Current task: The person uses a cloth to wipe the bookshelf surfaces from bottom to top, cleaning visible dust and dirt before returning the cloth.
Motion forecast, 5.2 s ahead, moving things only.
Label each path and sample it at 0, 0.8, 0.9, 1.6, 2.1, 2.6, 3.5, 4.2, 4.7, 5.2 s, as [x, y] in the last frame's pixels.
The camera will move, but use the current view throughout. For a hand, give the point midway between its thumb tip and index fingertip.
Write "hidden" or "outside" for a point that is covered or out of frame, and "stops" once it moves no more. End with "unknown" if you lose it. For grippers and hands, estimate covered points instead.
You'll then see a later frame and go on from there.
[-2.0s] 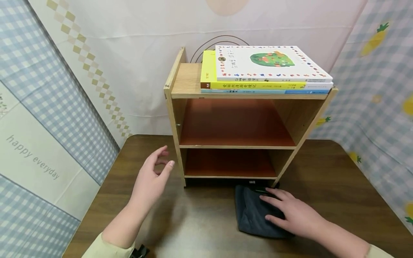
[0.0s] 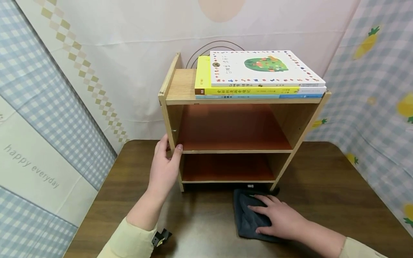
dark gray cloth with green trim: [261, 214] [256, 211] [256, 211] [255, 213] [262, 206] [266, 203] [270, 199] [266, 201] stops
right hand: [252, 218] [255, 214] [255, 213] [257, 214] [264, 208] [268, 202] [272, 196] [269, 197] stops

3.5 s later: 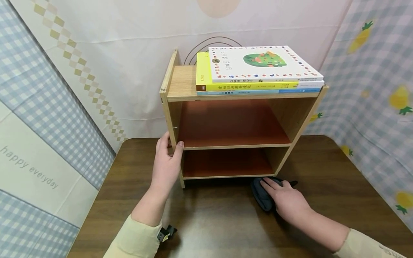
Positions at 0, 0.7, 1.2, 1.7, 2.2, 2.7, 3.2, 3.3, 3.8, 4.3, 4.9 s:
dark gray cloth with green trim: [269, 193] [265, 194] [264, 196] [264, 195] [260, 195] [254, 195] [249, 196] [247, 195] [239, 198] [232, 197] [221, 196]
right hand: [272, 190] [268, 191] [267, 191] [266, 191] [264, 192] [258, 191] [252, 192] [251, 192] [241, 195] [234, 194] [223, 193]

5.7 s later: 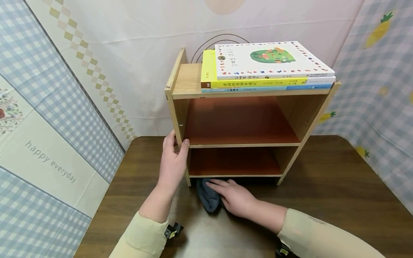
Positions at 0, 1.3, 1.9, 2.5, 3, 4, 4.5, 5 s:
dark gray cloth with green trim: [212, 194] [197, 193] [198, 195] [198, 197] [198, 197] [206, 197] [221, 201] [239, 207]
right hand: [215, 189] [199, 185] [200, 187] [202, 190] [201, 191] [208, 191] [221, 199] [239, 207]

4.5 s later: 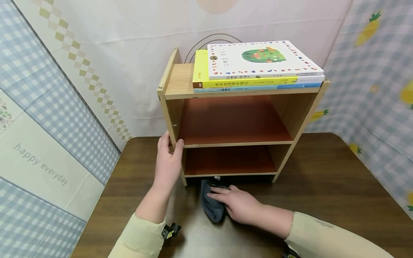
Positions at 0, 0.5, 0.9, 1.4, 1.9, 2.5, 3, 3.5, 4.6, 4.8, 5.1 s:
dark gray cloth with green trim: [216, 200] [234, 206] [241, 205] [252, 206] [269, 198] [284, 196] [290, 193] [285, 187] [279, 192] stops
right hand: [217, 198] [234, 205] [241, 205] [254, 206] [271, 200] [288, 199] [294, 197] [288, 189] [282, 191] stops

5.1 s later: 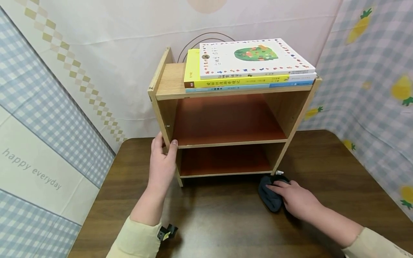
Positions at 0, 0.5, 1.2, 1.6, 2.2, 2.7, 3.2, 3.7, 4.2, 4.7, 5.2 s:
dark gray cloth with green trim: [274, 193] [275, 194] [277, 193] [278, 192] [273, 184] [264, 177] [263, 175] [264, 174] [264, 174] [260, 173] [254, 174]
right hand: [276, 191] [277, 193] [283, 194] [286, 193] [279, 189] [265, 182] [264, 181] [269, 181] [267, 178] [259, 181] [251, 184]

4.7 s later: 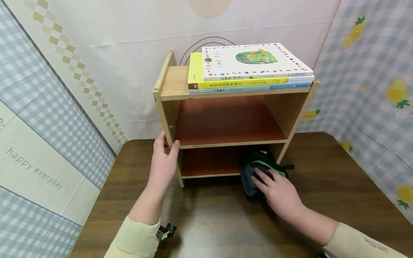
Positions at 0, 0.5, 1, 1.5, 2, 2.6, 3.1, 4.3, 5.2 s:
dark gray cloth with green trim: [260, 173] [254, 175] [248, 175] [249, 173] [249, 172] [244, 172] [239, 173] [223, 175] [210, 176]
left hand: [177, 134] [177, 134] [176, 134] [176, 134] [177, 134] [177, 134] [169, 128] [158, 87] [166, 85]
right hand: [260, 181] [252, 184] [248, 178] [244, 182] [243, 181] [240, 183] [234, 184] [217, 185] [203, 185]

